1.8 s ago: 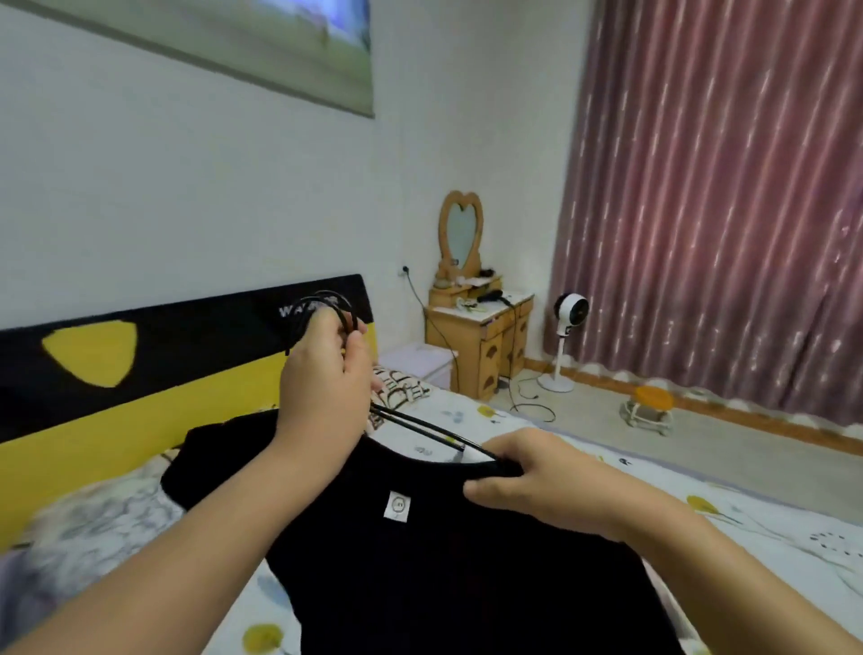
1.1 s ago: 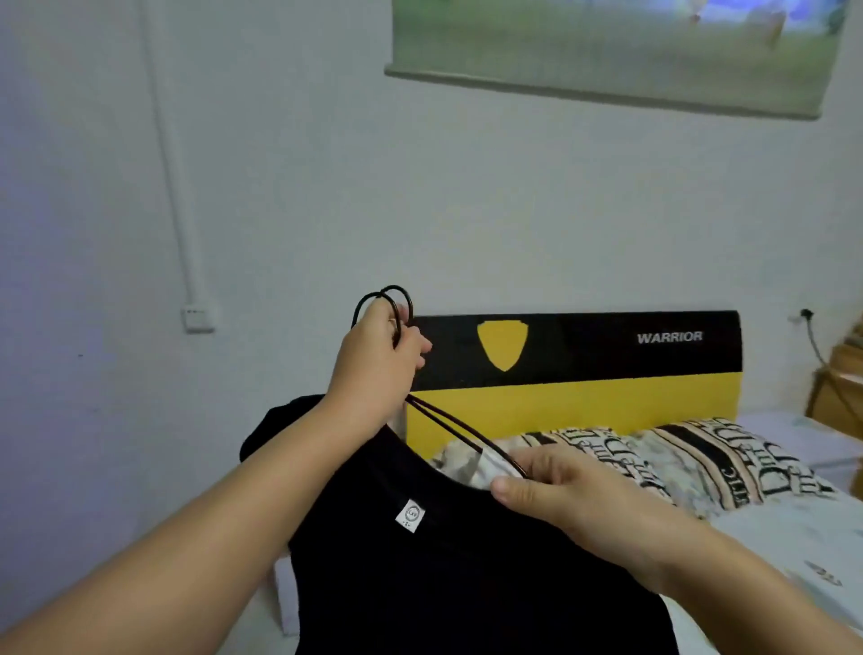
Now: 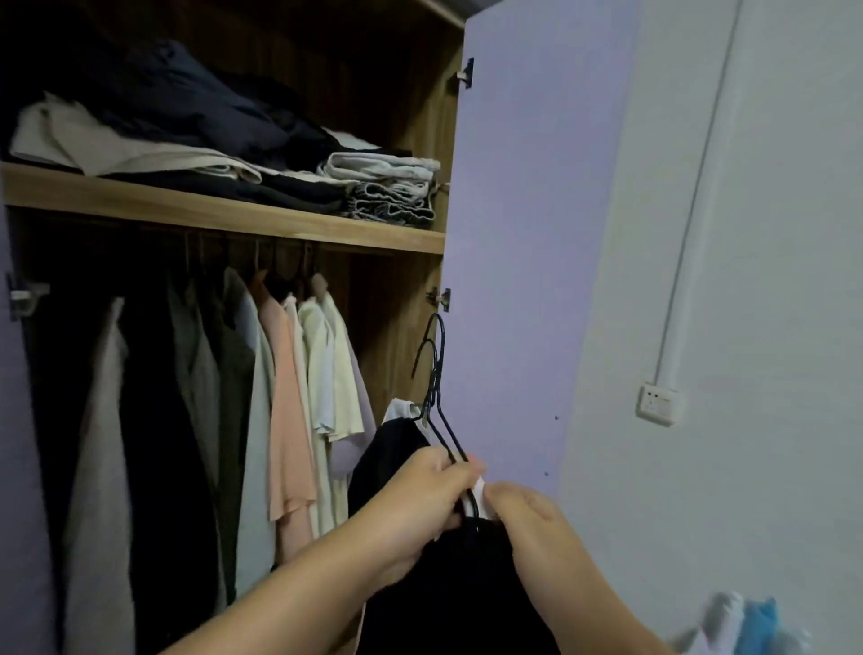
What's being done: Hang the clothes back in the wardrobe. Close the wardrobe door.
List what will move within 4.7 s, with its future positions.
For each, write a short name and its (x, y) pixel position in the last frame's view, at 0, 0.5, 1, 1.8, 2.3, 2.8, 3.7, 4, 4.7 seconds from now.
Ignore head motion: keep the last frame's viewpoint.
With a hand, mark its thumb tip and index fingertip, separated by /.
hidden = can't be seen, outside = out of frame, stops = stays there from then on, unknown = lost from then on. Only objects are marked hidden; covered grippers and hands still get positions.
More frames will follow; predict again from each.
black T-shirt on hanger: (445, 594) (420, 489) (406, 428) (369, 380) (353, 372) (339, 379) (364, 378) (348, 349) (348, 349)
white T-shirt on hanger: (402, 411) (444, 419) (447, 379) (396, 354) (378, 345) stops
left hand: (482, 465)/(491, 475) (424, 375)/(440, 387) (410, 336)/(422, 341) (363, 287)/(374, 295) (356, 281)/(366, 291) (346, 285)/(351, 291) (385, 317)/(379, 301) (393, 339)/(389, 330) (410, 439)/(394, 425)
right hand: (474, 477)/(470, 516) (434, 395)/(439, 415) (447, 347)/(445, 345) (391, 307)/(390, 314) (368, 285)/(371, 298) (364, 293)/(370, 298) (387, 341)/(388, 338) (400, 365)/(398, 359) (452, 442)/(447, 441)

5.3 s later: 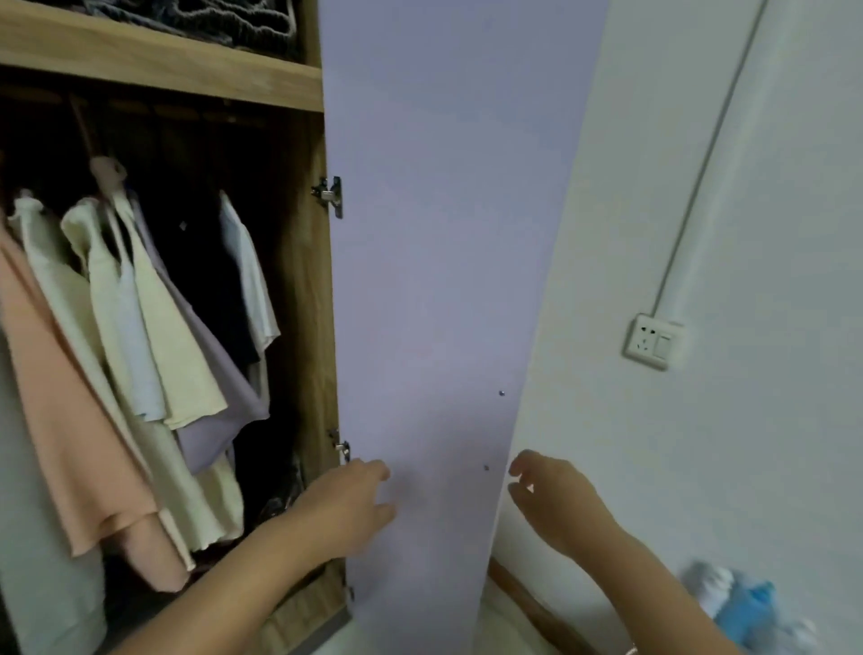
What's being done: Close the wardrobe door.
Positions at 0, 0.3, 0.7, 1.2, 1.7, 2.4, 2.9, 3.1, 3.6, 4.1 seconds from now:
right-hinged lilac wardrobe door: (438, 297) (438, 297) (457, 281) (311, 313) (211, 294) (194, 272) (166, 301) (139, 488) stops
left hand: (401, 493)/(395, 457) (486, 447)/(478, 402) (481, 421)/(473, 367) (272, 519)/(256, 459) outside outside outside outside unknown
right hand: (512, 474)/(508, 460) (515, 447)/(530, 396) (480, 451)/(483, 415) (307, 520)/(320, 483) (130, 490)/(162, 465) (107, 433)/(113, 411) (122, 479)/(118, 475) (64, 569)/(67, 575) outside outside

